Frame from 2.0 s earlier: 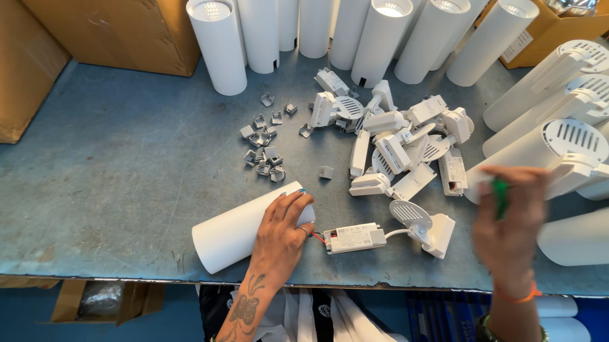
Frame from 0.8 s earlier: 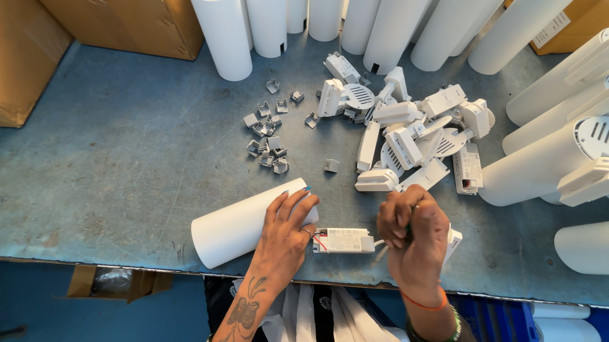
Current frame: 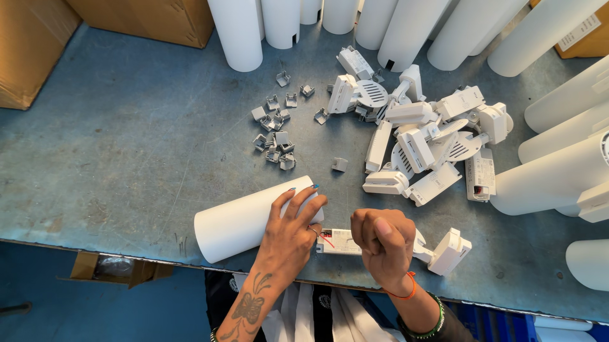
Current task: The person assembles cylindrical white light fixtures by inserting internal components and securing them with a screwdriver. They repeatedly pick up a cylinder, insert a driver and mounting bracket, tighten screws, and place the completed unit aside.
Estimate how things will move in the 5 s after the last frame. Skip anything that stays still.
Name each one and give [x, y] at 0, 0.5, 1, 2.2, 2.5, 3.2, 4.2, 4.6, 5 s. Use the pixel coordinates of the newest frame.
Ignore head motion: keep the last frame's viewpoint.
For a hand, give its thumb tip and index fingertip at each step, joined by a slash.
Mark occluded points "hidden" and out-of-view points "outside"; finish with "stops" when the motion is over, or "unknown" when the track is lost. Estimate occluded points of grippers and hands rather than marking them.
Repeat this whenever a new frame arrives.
white cylindrical light housing: [255, 219] [260, 217] [264, 213] [269, 211] stops
white rectangular LED driver: [344, 242] [344, 242] [344, 252] [338, 254] [337, 252] [332, 254] [333, 247] [336, 245] [340, 249]
green-handled screwdriver: [360, 236] [359, 234] [357, 229] [348, 225] [351, 223] [349, 223] [352, 223] stops
left hand: [317, 231]/[314, 234] [320, 231]/[322, 232] [320, 230]/[319, 233] [324, 226]/[324, 228] [321, 227]/[322, 230] [324, 228]/[327, 228] [328, 229]/[327, 232] stops
right hand: [383, 222]/[384, 249] [389, 216]/[386, 243] [387, 189]/[377, 219] [386, 185]/[378, 221] [390, 178]/[378, 216] [385, 179]/[375, 215] [391, 180]/[381, 216] [391, 179]/[382, 215] [393, 184]/[385, 219]

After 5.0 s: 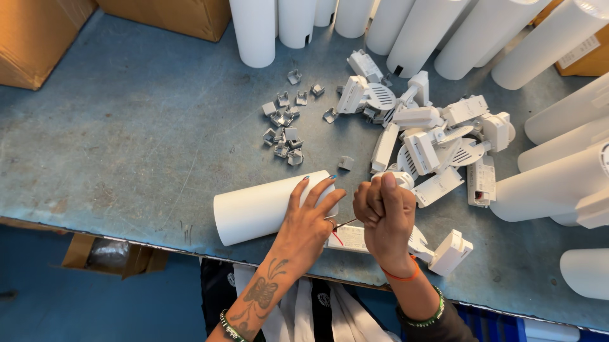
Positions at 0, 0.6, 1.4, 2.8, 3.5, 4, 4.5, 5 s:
green-handled screwdriver: [358, 219] [373, 239] [378, 247] [367, 220] [361, 223] [363, 222] [359, 224] [366, 224]
right hand: [398, 184]/[388, 218] [346, 231]/[347, 225] [337, 255]/[338, 224] [422, 179]/[398, 216] [402, 187]/[386, 223] [407, 189]/[392, 225] [399, 199]/[383, 232] [413, 192]/[400, 230]

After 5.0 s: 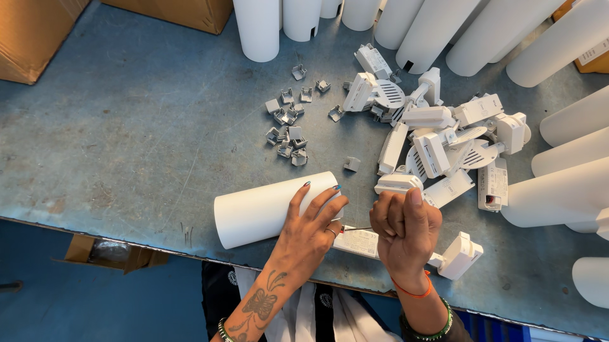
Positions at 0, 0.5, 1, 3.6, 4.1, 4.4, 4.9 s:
white cylindrical light housing: [276, 210] [275, 211] [274, 213] [288, 196] [281, 198] stops
green-handled screwdriver: [371, 228] [368, 228] [363, 230] [415, 215] stops
left hand: [336, 234]/[334, 234] [333, 235]/[331, 235] [334, 235]/[331, 236] [314, 209]/[300, 166] [307, 211]/[295, 167] stops
right hand: [422, 197]/[407, 235] [412, 196]/[398, 234] [403, 202]/[392, 238] outside outside outside outside

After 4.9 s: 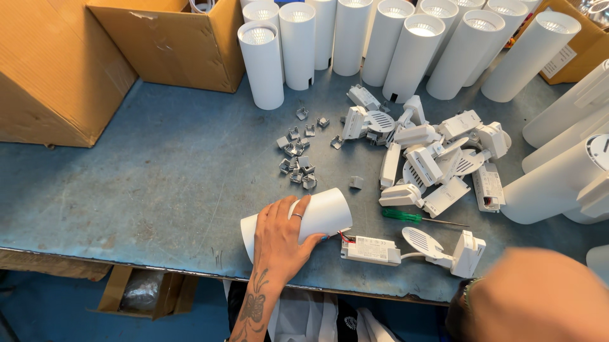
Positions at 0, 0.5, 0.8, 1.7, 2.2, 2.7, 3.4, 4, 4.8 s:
small grey terminal cover: [356, 182] [351, 187] [367, 205] [358, 226] [361, 227] [358, 228] [357, 231] [362, 242] [354, 247]
left hand: [321, 236]/[305, 196] [323, 234]/[303, 196] [326, 238]/[310, 204] [332, 236]/[320, 206] [348, 238]/[351, 224] [348, 238]/[348, 229] [349, 239]/[350, 227] [328, 209]/[310, 198] [320, 197]/[300, 210]
right hand: outside [356, 190]/[352, 184] [364, 212]/[363, 197] [359, 238]/[361, 229] [362, 237]/[367, 236] [359, 238]/[364, 237] [358, 237]/[356, 230] [366, 244]/[359, 240] [350, 259]/[358, 246]

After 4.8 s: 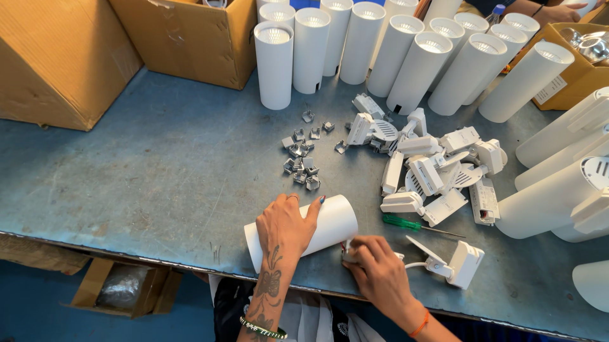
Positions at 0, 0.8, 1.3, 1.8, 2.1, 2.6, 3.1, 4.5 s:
white rectangular LED driver: [366, 256] [367, 262] [364, 261] [362, 261] [362, 260] [360, 260] [369, 239] [370, 232]
small grey terminal cover: [349, 253] [356, 256] [353, 256] [350, 257] [350, 255] [348, 256] [353, 233] hidden
left hand: [320, 200]/[297, 212] [320, 206]/[299, 221] [318, 207]/[298, 222] [315, 208]/[296, 221] [315, 207]/[295, 221] [314, 206]/[295, 221] [301, 192]/[286, 208] [316, 265]/[324, 212]
right hand: [345, 264]/[354, 251] [341, 261]/[355, 248] [337, 264]/[356, 249] [334, 263]/[355, 250] [339, 260]/[353, 249] [340, 265]/[355, 246] [358, 247]/[372, 227] [378, 221]/[383, 211]

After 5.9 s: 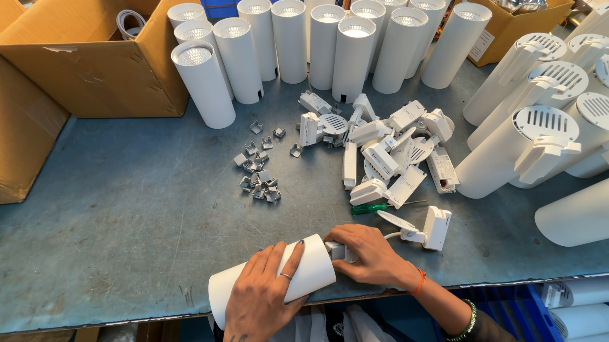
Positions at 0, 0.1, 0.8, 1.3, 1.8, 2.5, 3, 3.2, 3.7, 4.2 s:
white cylindrical light housing: [272, 280] [272, 280] [271, 284] [270, 282] [271, 280] [290, 226] [306, 234] stops
white rectangular LED driver: [343, 252] [343, 253] [359, 252] [345, 259] [353, 249] [330, 197] [290, 201] [291, 206] [292, 219] hidden
white mounting bracket with vented round cap: [422, 228] [422, 228] [422, 228] [422, 228] [420, 226] [466, 121] [326, 114] [321, 133] [291, 166] [281, 167]
left hand: [304, 296]/[301, 241] [304, 297]/[301, 242] [304, 299]/[302, 244] [302, 297]/[300, 241] [305, 296]/[300, 238] [319, 246]/[273, 204] [300, 208]/[270, 169] [301, 201]/[271, 174] [301, 211]/[267, 177] [291, 202]/[284, 183]
right hand: [332, 267]/[329, 242] [334, 268]/[329, 245] [335, 274]/[332, 256] [339, 268]/[334, 239] [417, 223]/[428, 204] [440, 83]/[488, 69] [300, 81]/[334, 39] [291, 105]/[318, 71] [282, 150]/[287, 124] [286, 177]/[291, 120]

